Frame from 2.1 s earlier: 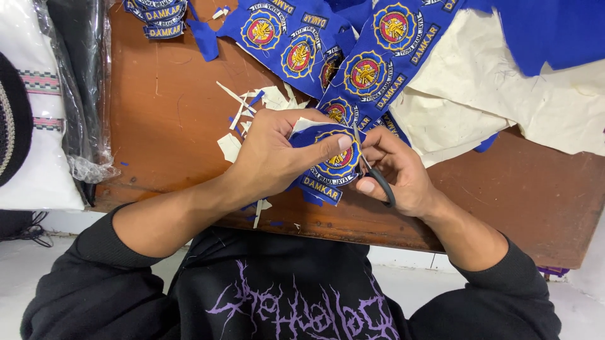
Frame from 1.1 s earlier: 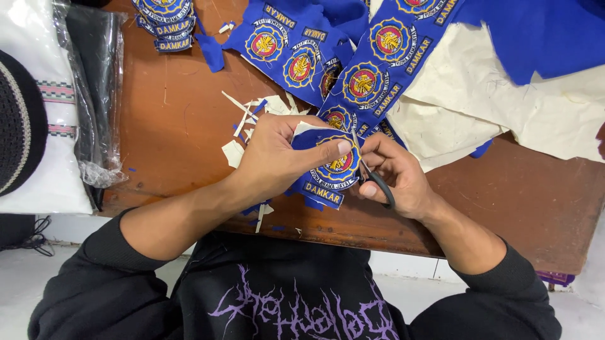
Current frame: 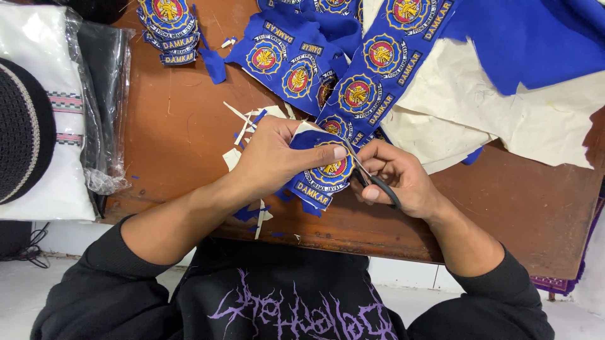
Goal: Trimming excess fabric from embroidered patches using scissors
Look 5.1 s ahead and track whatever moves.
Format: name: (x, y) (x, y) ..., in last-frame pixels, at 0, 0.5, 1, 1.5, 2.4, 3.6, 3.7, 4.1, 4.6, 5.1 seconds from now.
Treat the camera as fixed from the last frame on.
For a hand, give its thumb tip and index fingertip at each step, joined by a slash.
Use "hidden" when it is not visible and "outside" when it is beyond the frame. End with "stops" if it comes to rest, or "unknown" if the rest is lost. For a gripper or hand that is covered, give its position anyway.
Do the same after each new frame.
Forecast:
blue embroidered DAMKAR patch: (321, 166) (321, 163) (326, 164) (326, 166) (322, 168) (323, 168) (322, 168) (322, 168) (315, 149) (317, 138)
black-handled scissors: (366, 175) (365, 172) (366, 174) (364, 175) (362, 177) (364, 177) (363, 178) (364, 177) (362, 172) (379, 159)
left hand: (337, 154)/(332, 152) (336, 152)/(332, 150) (341, 152)/(338, 151) (341, 151)/(340, 150) (337, 153)/(336, 151) (338, 154)/(335, 152) (338, 153)/(335, 152) (339, 153)/(336, 151) (330, 131)/(327, 130) (326, 121)/(326, 116)
right hand: (360, 193)/(351, 169) (358, 192)/(350, 168) (369, 195)/(346, 163) (361, 198)/(344, 161) (352, 194)/(348, 161) (352, 196)/(348, 163) (353, 196)/(349, 163) (354, 196)/(350, 163) (351, 192)/(349, 158) (361, 172)/(381, 127)

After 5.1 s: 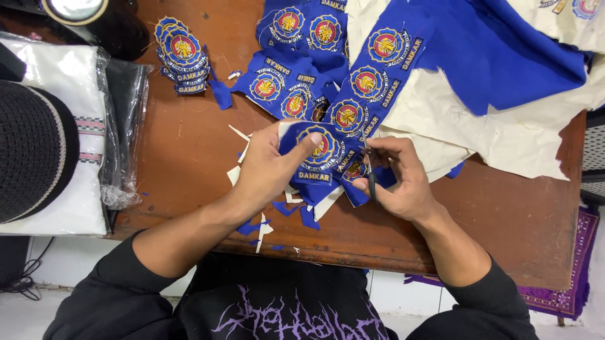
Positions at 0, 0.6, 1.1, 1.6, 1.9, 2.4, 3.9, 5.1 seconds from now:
blue embroidered DAMKAR patch: (313, 151) (314, 156) (319, 163) (325, 174) (324, 180) stops
black-handled scissors: (369, 170) (361, 178) (364, 180) (371, 184) (375, 186) (373, 189) (363, 191) (360, 191)
left hand: (320, 136)/(321, 133) (320, 141)/(326, 137) (327, 152)/(326, 139) (337, 164)/(334, 165) (346, 172)/(342, 172) (338, 173)/(336, 168) (331, 175)/(329, 168) (340, 175)/(341, 168)
right hand: (354, 182)/(369, 142) (352, 192)/(350, 157) (355, 196)/(350, 162) (370, 199)/(356, 180) (383, 202)/(360, 187) (376, 207)/(357, 185) (363, 211)/(348, 184) (357, 207)/(343, 172)

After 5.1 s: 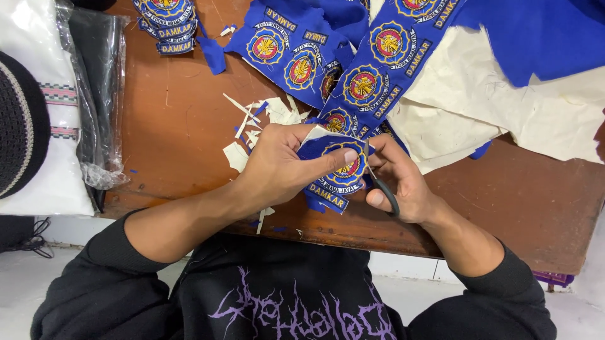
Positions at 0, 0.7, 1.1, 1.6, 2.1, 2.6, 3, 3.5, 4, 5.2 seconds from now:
blue embroidered DAMKAR patch: (335, 166) (335, 168) (334, 164) (338, 165) (339, 168) (334, 164) (326, 157) (329, 161) stops
left hand: (352, 162)/(353, 151) (347, 157)/(345, 149) (344, 150)/(340, 147) (348, 152)/(346, 147) (352, 155)/(351, 148) (342, 152)/(341, 147) (341, 146)/(339, 141) (344, 152)/(342, 147) (345, 149)/(343, 149) (346, 158)/(342, 155)
right hand: (369, 198)/(355, 154) (371, 197)/(360, 157) (374, 193)/(363, 158) (376, 192)/(363, 156) (374, 195)/(362, 156) (371, 192)/(364, 156) (370, 191)/(361, 159) (372, 194)/(363, 161) stops

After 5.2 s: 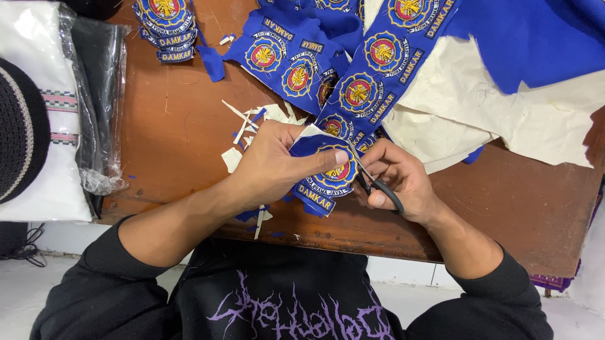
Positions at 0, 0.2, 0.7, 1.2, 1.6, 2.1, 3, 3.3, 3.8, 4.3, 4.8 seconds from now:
blue embroidered DAMKAR patch: (324, 169) (322, 169) (326, 169) (326, 169) (326, 168) (326, 165) (334, 130) (315, 128) (287, 104) (288, 107) (290, 109)
black-handled scissors: (367, 178) (367, 178) (367, 177) (366, 177) (366, 177) (369, 176) (375, 157) (358, 163) (332, 150) (339, 150) (340, 150)
left hand: (343, 162)/(339, 160) (343, 160)/(338, 158) (340, 159)/(337, 157) (341, 157)/(339, 157) (343, 158)/(339, 156) (339, 151)/(337, 152) (337, 155)/(344, 107) (348, 140)/(346, 129) (325, 118)/(314, 133) (326, 122)/(319, 127) (321, 126)/(314, 128)
right hand: (368, 201)/(359, 169) (367, 202)/(357, 171) (366, 198)/(354, 165) (361, 196)/(354, 161) (360, 196)/(354, 160) (361, 195)/(356, 160) (367, 175)/(368, 149) (351, 178)/(356, 152) (331, 163)/(328, 146) (359, 164)/(335, 147) (345, 172)/(335, 147)

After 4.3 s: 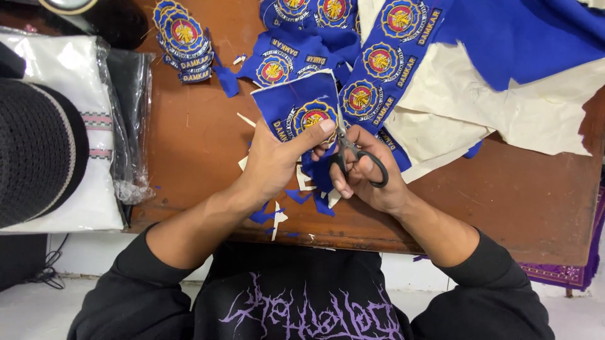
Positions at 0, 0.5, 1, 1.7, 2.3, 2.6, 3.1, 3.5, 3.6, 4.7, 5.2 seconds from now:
blue embroidered DAMKAR patch: (300, 111) (301, 113) (306, 117) (307, 119) (305, 120) (305, 120) (306, 123) (308, 126) (308, 126) (313, 124) (308, 136)
black-handled scissors: (347, 148) (348, 149) (348, 156) (351, 157) (351, 157) (351, 157) (351, 158) (352, 158) (352, 159) (358, 157) (347, 157)
left hand: (335, 122)/(328, 127) (330, 126)/(323, 129) (343, 128)/(337, 136) (344, 131)/(336, 139) (339, 129)/(332, 136) (339, 129)/(334, 134) (348, 135)/(338, 146) (344, 132)/(333, 159) (343, 131)/(335, 160) (332, 135)/(332, 110) (325, 125)/(318, 125)
right hand: (366, 158)/(342, 146) (353, 167)/(343, 147) (347, 173)/(342, 145) (351, 177)/(345, 146) (352, 177)/(345, 147) (351, 177)/(345, 148) (352, 178)/(342, 146) (354, 179)/(339, 145) (353, 179)/(339, 146) (359, 178)/(350, 146) (344, 172)/(344, 152)

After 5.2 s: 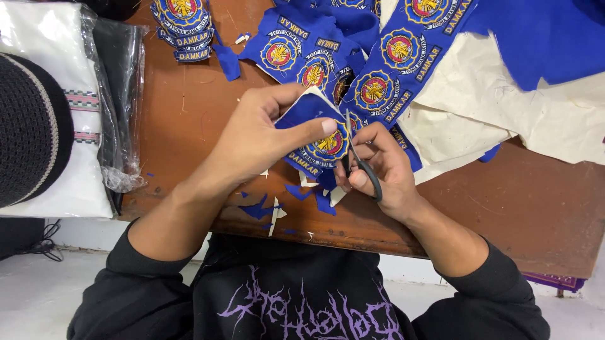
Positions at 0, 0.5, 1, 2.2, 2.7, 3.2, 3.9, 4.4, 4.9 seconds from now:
blue embroidered DAMKAR patch: (315, 134) (319, 147) (318, 147) (321, 154) stops
black-handled scissors: (356, 159) (359, 162) (361, 161) (363, 169) stops
left hand: (334, 123)/(326, 122) (339, 132)/(325, 147) (340, 133)/(335, 144) (342, 138)/(339, 149) (341, 138)/(338, 150) (340, 138)/(336, 150) (340, 137)/(333, 150) (340, 134)/(332, 150) (341, 134)/(326, 153)
right hand: (352, 176)/(353, 152) (355, 181)/(356, 154) (364, 176)/(356, 158) (363, 190)/(358, 162) (361, 191)/(357, 164) (359, 189)/(356, 163) (356, 189)/(356, 162) stops

